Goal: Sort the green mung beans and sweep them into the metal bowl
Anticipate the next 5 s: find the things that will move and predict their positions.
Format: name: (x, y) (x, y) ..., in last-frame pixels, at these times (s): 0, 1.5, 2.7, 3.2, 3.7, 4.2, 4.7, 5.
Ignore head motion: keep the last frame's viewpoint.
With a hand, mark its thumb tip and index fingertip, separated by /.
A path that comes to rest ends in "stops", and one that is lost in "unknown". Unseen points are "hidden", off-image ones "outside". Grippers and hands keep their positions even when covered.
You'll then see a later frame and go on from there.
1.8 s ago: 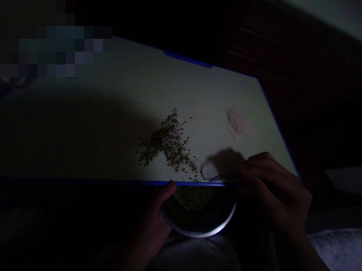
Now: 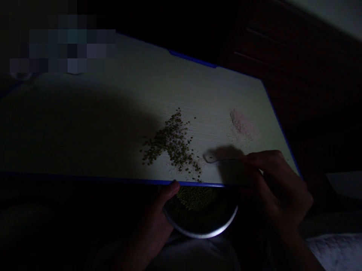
small metal spoon: (221, 160) (215, 178) (211, 176) (210, 173) (209, 171) (209, 171) (211, 178) (213, 180)
left hand: (179, 180)/(178, 168) (179, 181)/(183, 174) (180, 180)/(182, 172) (178, 181)/(177, 165) (181, 181)/(181, 168) (181, 180)/(181, 167) stops
right hand: (248, 169)/(242, 163) (242, 185)/(234, 183) (240, 182)/(229, 180) (238, 180)/(226, 179) (238, 182)/(225, 182) (240, 184)/(227, 184) (241, 180)/(229, 178) (241, 180)/(230, 179)

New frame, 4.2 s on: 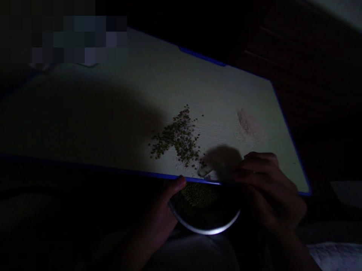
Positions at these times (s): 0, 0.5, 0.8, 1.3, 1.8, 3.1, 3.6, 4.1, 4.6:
small metal spoon: (216, 169) (218, 176) (220, 178) (219, 176) (223, 180) (227, 144) (213, 116) (221, 152) (234, 165)
right hand: (247, 183)/(235, 182) (248, 180)/(237, 177) (248, 179)/(238, 178) (249, 182)/(240, 180) (250, 186)/(246, 186) (248, 163)/(242, 154) (236, 128)/(224, 122) (250, 156)/(238, 154) (260, 178)/(254, 173)

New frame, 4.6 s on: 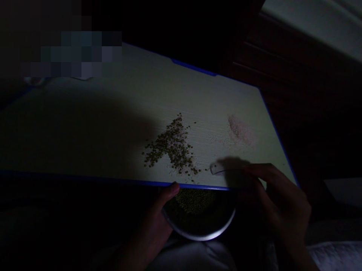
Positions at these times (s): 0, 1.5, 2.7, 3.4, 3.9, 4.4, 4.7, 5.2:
small metal spoon: (226, 170) (224, 158) (217, 186) (212, 159) (219, 170) (220, 181) (216, 177) (217, 161)
left hand: (181, 183)/(178, 169) (181, 184)/(179, 170) (181, 183)/(181, 174) (181, 183)/(180, 171) (181, 183)/(178, 169) (181, 183)/(182, 176) (181, 183)/(181, 174) (181, 184)/(181, 173)
right hand: (251, 182)/(244, 177) (246, 172)/(240, 167) (243, 189)/(235, 186) (238, 168)/(228, 163) (245, 174)/(236, 172) (245, 186)/(238, 184) (241, 188)/(234, 182) (242, 175)/(235, 170)

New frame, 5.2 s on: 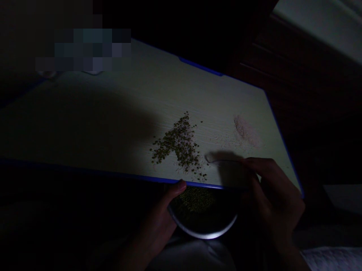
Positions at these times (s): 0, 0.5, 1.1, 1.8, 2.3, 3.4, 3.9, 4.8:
small metal spoon: (222, 160) (219, 170) (220, 177) (219, 177) (222, 175) (218, 177) (217, 171) (228, 138)
left hand: (186, 181)/(185, 171) (185, 181)/(183, 169) (187, 181)/(186, 170) (186, 180)/(186, 171) (186, 181)/(185, 168) (187, 180)/(187, 177) (186, 181)/(187, 178) (184, 181)/(182, 172)
right hand: (248, 175)/(241, 169) (246, 182)/(239, 178) (247, 183)/(237, 179) (247, 183)/(239, 180) (250, 182)/(239, 179) (242, 193)/(236, 187) (239, 191)/(232, 186) (244, 156)/(238, 148)

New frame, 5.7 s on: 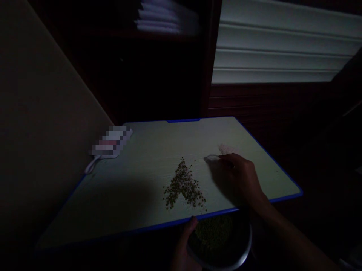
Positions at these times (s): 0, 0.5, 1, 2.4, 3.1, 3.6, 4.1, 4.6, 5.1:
small metal spoon: (213, 157) (194, 147) (199, 168) (214, 182) (215, 185) (215, 193) (212, 193) (217, 195) (213, 196)
metal bowl of mung beans: (219, 239) hidden hidden (222, 247) (223, 244) (223, 244) (223, 243) (223, 241) (221, 239)
right hand: (225, 165)/(218, 161) (204, 144)/(201, 140) (212, 167)/(204, 166) (227, 182)/(222, 183) (231, 183)/(224, 185) (229, 189)/(224, 192) (224, 190)/(219, 193) (227, 190)/(222, 196) (235, 207)/(225, 203)

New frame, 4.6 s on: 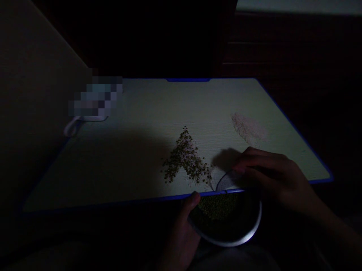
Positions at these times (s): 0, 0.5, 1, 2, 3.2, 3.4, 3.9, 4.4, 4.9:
small metal spoon: (226, 174) (222, 174) (227, 152) (228, 179) (230, 138) (234, 163) (230, 167) (231, 178) (226, 176)
right hand: (241, 170)/(233, 175) (249, 190)/(239, 185) (255, 160)/(246, 158) (252, 175)/(243, 175) (256, 140)/(250, 139) (264, 164)/(258, 163) (257, 166)/(248, 168) (257, 173)/(246, 174) (252, 179)/(244, 178)

